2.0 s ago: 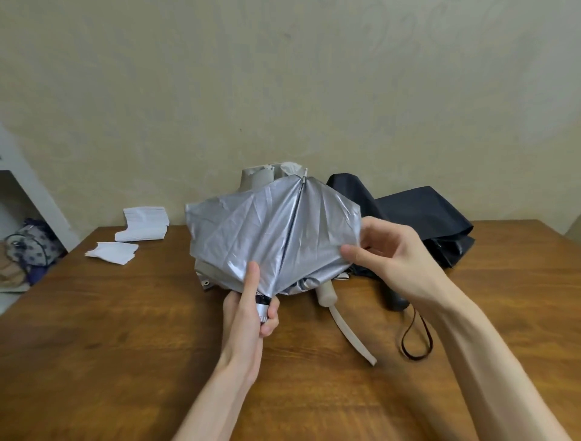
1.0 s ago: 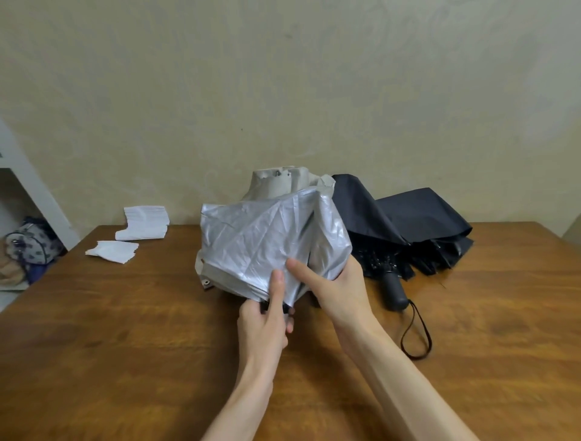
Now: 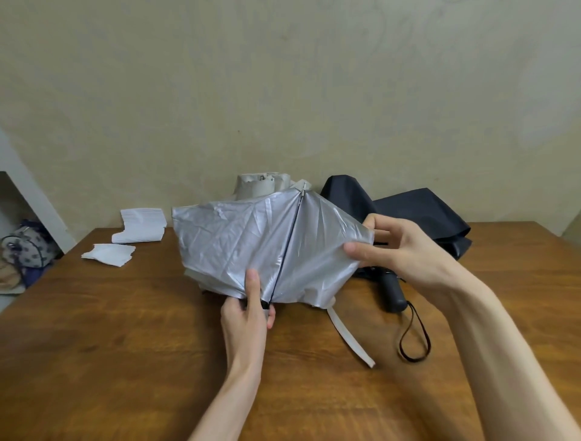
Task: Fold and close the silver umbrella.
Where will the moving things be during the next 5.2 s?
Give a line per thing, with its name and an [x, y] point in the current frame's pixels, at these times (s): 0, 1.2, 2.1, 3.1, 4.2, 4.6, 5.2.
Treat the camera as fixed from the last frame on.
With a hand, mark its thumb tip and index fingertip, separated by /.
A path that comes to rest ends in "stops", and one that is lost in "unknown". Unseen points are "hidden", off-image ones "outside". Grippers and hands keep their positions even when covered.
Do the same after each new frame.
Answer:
silver folding umbrella: [266, 242] [234, 236] [251, 235] [248, 233] [254, 237] [259, 240] [259, 236]
left hand: [251, 270]/[269, 301] [219, 266]/[248, 293] [240, 262]/[268, 286] [236, 262]/[265, 287] [241, 268]/[272, 299] [244, 271]/[272, 304] [237, 267]/[271, 302]
right hand: [348, 249]/[361, 252] [320, 258]/[320, 256] [332, 265]/[355, 254] [338, 252]/[336, 251] [352, 221]/[342, 222] [349, 211]/[347, 227] [356, 210]/[353, 228]

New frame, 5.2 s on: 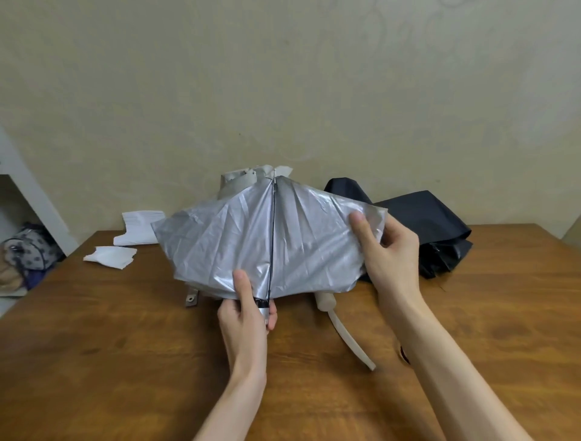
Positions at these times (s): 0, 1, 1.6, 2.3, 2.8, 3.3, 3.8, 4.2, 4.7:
silver folding umbrella: [260, 238] [253, 240] [289, 247] [284, 249] [271, 249] [265, 250] [258, 251] stops
left hand: [238, 270]/[272, 304] [234, 273]/[267, 308] [297, 283]/[300, 287] [301, 287]/[297, 291] [291, 284]/[287, 300] [286, 281]/[284, 297] [283, 282]/[280, 295] [277, 286]/[276, 294] [276, 276]/[278, 288]
right hand: [357, 212]/[353, 231] [333, 254]/[325, 248] [300, 245]/[278, 232] [270, 220]/[268, 216] [279, 254]/[273, 246] [262, 232]/[267, 231] [262, 248]/[253, 241] [250, 243]/[241, 248] [285, 198]/[271, 178]

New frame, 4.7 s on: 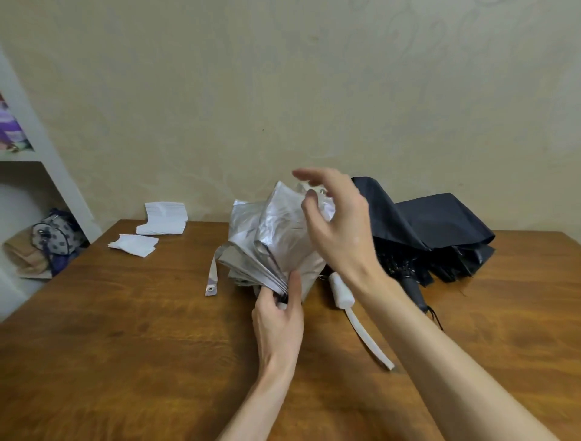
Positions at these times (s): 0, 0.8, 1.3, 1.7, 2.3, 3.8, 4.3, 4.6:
silver folding umbrella: [281, 244] [294, 244] [295, 250] [293, 245] [279, 226] [279, 233] [286, 232] [284, 234]
left hand: [298, 271]/[298, 283] [315, 281]/[309, 283] [315, 281]/[310, 293] [311, 277]/[311, 286] [271, 258]/[292, 265] [259, 261]/[283, 272] [262, 260]/[292, 272] [274, 264]/[296, 274]
right hand: [312, 194]/[299, 174] [269, 207]/[271, 207] [274, 237]/[275, 231] [274, 217]/[280, 207] [354, 224]/[342, 212] [362, 256]/[367, 253] [386, 220]/[388, 226] [377, 215]/[382, 220]

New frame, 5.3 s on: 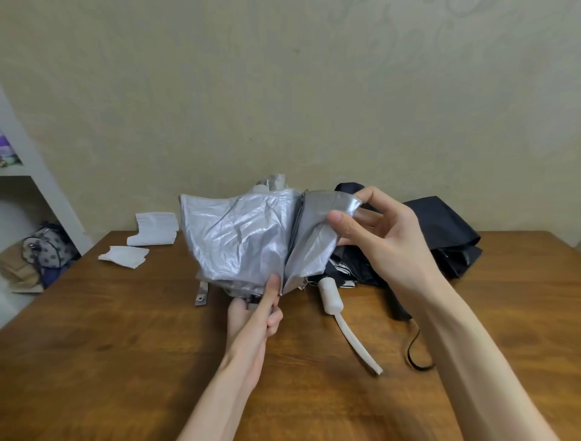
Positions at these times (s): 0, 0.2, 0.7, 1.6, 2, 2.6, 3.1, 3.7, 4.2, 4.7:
silver folding umbrella: [268, 241] [267, 244] [269, 248] [280, 236] [277, 237] [254, 233] [265, 238] [250, 238] [240, 240] [249, 238]
left hand: [278, 278]/[275, 295] [270, 274]/[275, 287] [249, 277]/[259, 276] [286, 281]/[297, 298] [297, 296]/[290, 307] [255, 275]/[282, 292] [258, 275]/[286, 298] [241, 273]/[266, 295] [238, 272]/[261, 299] [243, 273]/[263, 297]
right hand: [335, 215]/[343, 221] [333, 214]/[341, 219] [325, 221]/[352, 185] [266, 242]/[290, 225] [264, 240]/[289, 224] [340, 208]/[347, 206] [343, 275]/[345, 256] [328, 265]/[329, 258] [345, 238]/[362, 183] [354, 226]/[351, 226]

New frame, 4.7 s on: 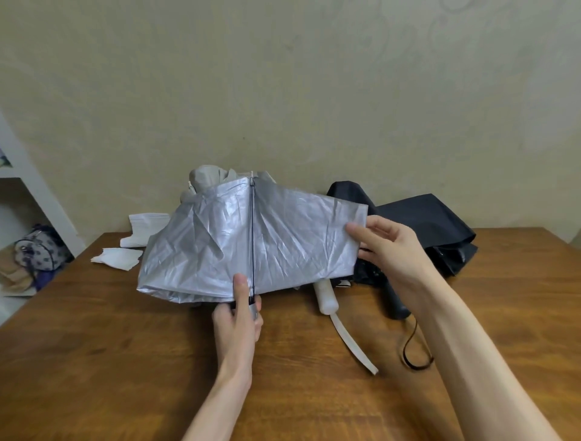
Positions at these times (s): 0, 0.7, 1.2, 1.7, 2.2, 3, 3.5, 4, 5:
silver folding umbrella: [242, 238] [251, 241] [265, 241] [287, 244] [256, 236] [260, 225] [256, 229] [247, 231] [269, 242]
left hand: [237, 274]/[258, 298] [295, 289]/[284, 294] [283, 294]/[287, 301] [298, 307]/[295, 284] [275, 282]/[286, 309] [257, 270]/[292, 290] [251, 268]/[271, 299] [240, 267]/[262, 296] [280, 292]/[284, 311]
right hand: [348, 225]/[345, 225] [281, 262]/[281, 261] [276, 277]/[247, 260] [261, 278]/[254, 257] [322, 236]/[311, 205] [315, 245]/[312, 240] [329, 234]/[320, 228] [360, 238]/[357, 223] [254, 265]/[247, 241]

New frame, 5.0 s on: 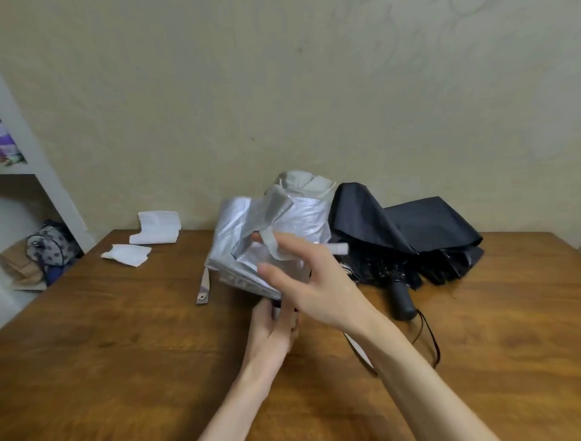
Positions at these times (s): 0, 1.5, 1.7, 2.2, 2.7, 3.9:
silver folding umbrella: [277, 241] [297, 236] [289, 237] [273, 231] [249, 242] [242, 247]
left hand: [287, 291]/[290, 310] [304, 290]/[278, 305] [312, 261]/[282, 234] [311, 245]/[256, 227] [271, 241]/[237, 232] [267, 230]/[236, 225]
right hand: [264, 263]/[256, 239] [317, 264]/[308, 258] [310, 267]/[298, 258] [297, 276]/[289, 279] [282, 314]/[301, 280] [299, 285]/[299, 283]

